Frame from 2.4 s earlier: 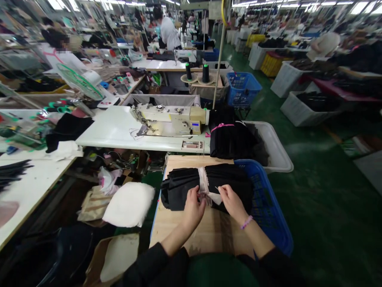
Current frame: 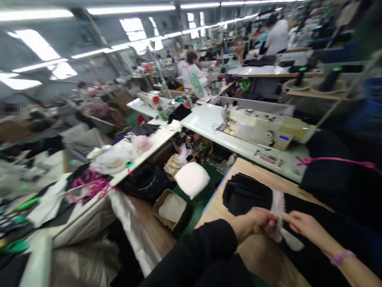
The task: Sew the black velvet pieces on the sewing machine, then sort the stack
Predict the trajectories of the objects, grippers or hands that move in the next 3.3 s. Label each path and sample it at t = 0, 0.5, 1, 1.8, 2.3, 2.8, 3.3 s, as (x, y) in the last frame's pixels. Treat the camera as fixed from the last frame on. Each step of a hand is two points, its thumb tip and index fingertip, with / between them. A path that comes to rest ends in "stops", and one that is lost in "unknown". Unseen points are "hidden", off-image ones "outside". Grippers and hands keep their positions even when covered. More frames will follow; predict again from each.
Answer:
stack of black fabric pieces: (281, 214) (281, 214) (281, 214) (281, 214) (281, 214) (281, 214) (273, 210)
white cloth tie strip: (278, 218) (279, 206) (277, 220) (275, 213) (274, 213) (274, 212) (254, 237)
left hand: (278, 218)/(271, 220) (283, 217)/(271, 226) (277, 218)/(269, 222) (275, 211)/(270, 216) (275, 210)/(273, 217) (276, 210)/(275, 217) (249, 242)/(244, 245)

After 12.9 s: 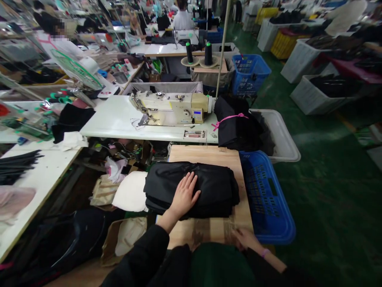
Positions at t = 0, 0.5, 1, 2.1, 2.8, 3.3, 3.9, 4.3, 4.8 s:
small thread snips: (222, 210) (231, 222) hidden (221, 241) stops
left hand: (198, 191)/(197, 177) (187, 202)/(193, 195) (185, 191)/(188, 195) (187, 193)/(190, 189) (190, 204)/(196, 194) (190, 204)/(194, 200) (187, 191)/(189, 194) (182, 193)/(186, 191) (186, 195)/(193, 193)

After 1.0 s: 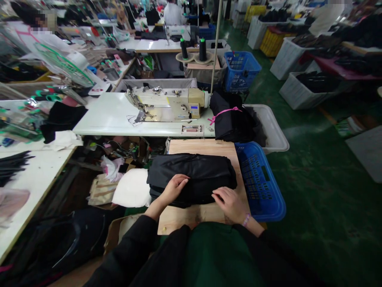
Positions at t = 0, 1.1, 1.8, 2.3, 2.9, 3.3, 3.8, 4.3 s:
left hand: (187, 180)/(190, 184) (189, 181)/(192, 178) (191, 192)/(197, 183) (192, 192)/(195, 188) (189, 180)/(191, 183) (184, 182)/(188, 181) (188, 183)/(194, 182) (191, 176)/(195, 172)
right hand: (216, 195)/(214, 195) (205, 177)/(203, 176) (207, 191)/(203, 191) (208, 183)/(207, 187) (208, 190)/(203, 188) (206, 190)/(204, 194) (211, 173)/(209, 175) (208, 189)/(204, 191)

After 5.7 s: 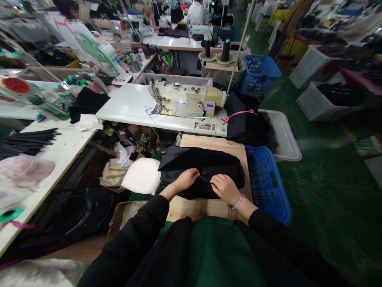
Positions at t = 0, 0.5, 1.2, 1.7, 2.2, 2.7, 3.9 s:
left hand: (199, 174)/(199, 177) (196, 171)/(199, 168) (201, 197)/(203, 186) (198, 183)/(199, 187) (193, 185)/(199, 188) (195, 187)/(198, 187) (202, 176)/(205, 171)

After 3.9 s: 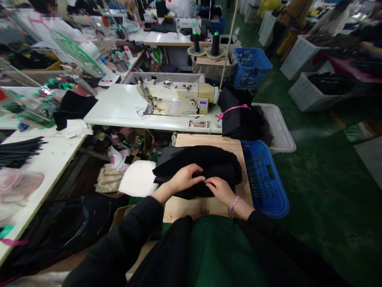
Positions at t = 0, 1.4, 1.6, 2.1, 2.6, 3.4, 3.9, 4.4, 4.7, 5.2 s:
left hand: (200, 175)/(202, 171) (196, 168)/(200, 167) (197, 166)/(200, 164) (192, 156)/(199, 153) (194, 188)/(198, 186) (194, 174)/(196, 173) (195, 181)/(198, 179) (198, 179)/(201, 177) (195, 165)/(199, 163) (194, 166)/(198, 163)
right hand: (208, 184)/(205, 185) (212, 185)/(207, 189) (212, 185)/(208, 188) (211, 186)/(209, 185) (213, 184)/(212, 187) (210, 189)/(207, 189) (212, 188)/(210, 190) (209, 178)/(210, 175) (222, 174)/(216, 168) (208, 184)/(205, 185)

